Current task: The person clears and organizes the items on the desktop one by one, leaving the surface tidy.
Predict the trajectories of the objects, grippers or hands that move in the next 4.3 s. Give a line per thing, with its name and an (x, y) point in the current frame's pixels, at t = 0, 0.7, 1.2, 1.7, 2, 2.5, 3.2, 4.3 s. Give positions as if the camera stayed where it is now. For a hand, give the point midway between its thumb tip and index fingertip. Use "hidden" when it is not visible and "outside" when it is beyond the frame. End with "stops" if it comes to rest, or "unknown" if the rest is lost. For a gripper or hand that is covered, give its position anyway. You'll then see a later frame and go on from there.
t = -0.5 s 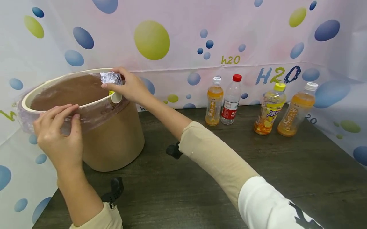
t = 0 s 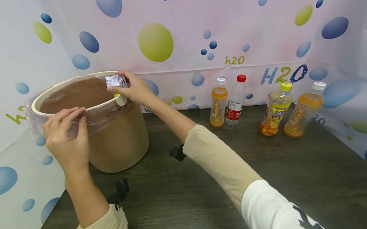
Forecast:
right hand: (111, 81) (112, 82) (112, 81) (145, 83) (195, 89) (261, 90) (290, 96) (281, 106)

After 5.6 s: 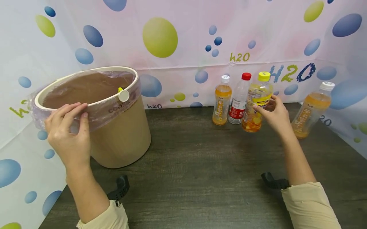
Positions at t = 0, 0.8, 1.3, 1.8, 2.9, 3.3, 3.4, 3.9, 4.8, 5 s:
yellow-capped iced tea bottle: (257, 103) (243, 105) (235, 106) (224, 105) (209, 103) (204, 104) (203, 105) (200, 102) (193, 83) (190, 80)

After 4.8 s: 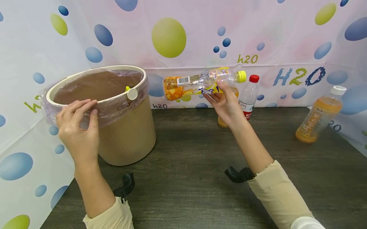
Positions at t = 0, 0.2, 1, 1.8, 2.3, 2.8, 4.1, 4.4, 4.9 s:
yellow-capped iced tea bottle: (204, 83) (200, 80) (179, 63) (149, 61) (142, 67) (135, 70) (123, 79) (122, 87) hidden
right hand: (217, 78) (214, 75) (194, 59) (164, 54) (154, 59) (144, 61) (130, 72) (129, 74) (142, 74)

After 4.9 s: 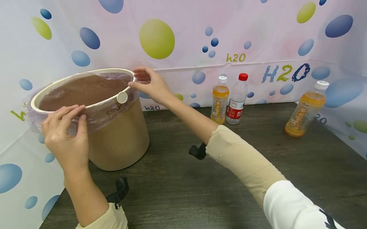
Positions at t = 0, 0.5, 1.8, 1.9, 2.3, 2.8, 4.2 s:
right hand: (131, 77) (183, 76) (224, 87) (223, 88) (221, 91) (221, 93) (227, 90)

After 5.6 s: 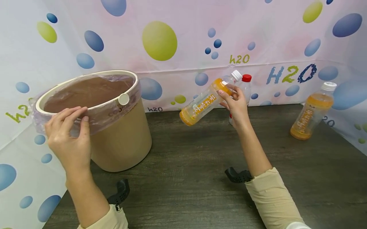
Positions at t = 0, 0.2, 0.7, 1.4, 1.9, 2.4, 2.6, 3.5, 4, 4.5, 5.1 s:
white-capped orange-labeled tea bottle: (208, 100) (206, 99) (202, 94) (190, 79) (183, 71) (170, 63) (163, 63) (138, 70) (131, 74) (122, 77) (119, 82)
right hand: (223, 88) (221, 86) (216, 80) (210, 69) (205, 61) (193, 56) (187, 55) (160, 60) (150, 63) (142, 67) (137, 69)

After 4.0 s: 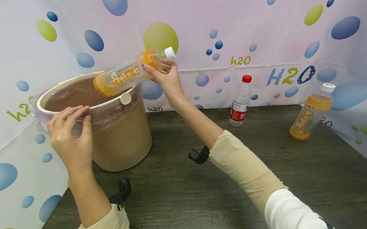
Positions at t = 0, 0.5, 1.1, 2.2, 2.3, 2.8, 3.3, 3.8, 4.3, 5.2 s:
white-capped orange-labeled tea bottle: (133, 73) (125, 77) (121, 81) hidden hidden hidden hidden hidden hidden hidden
red-capped clear water bottle: (241, 101) (241, 101) (241, 101) (241, 101) (241, 101) (241, 101) (241, 101) (241, 101) (245, 101) (247, 106)
right hand: (153, 63) (144, 67) (139, 69) (136, 76) (140, 77) (189, 85) (243, 86) (251, 95) (246, 102) (245, 105)

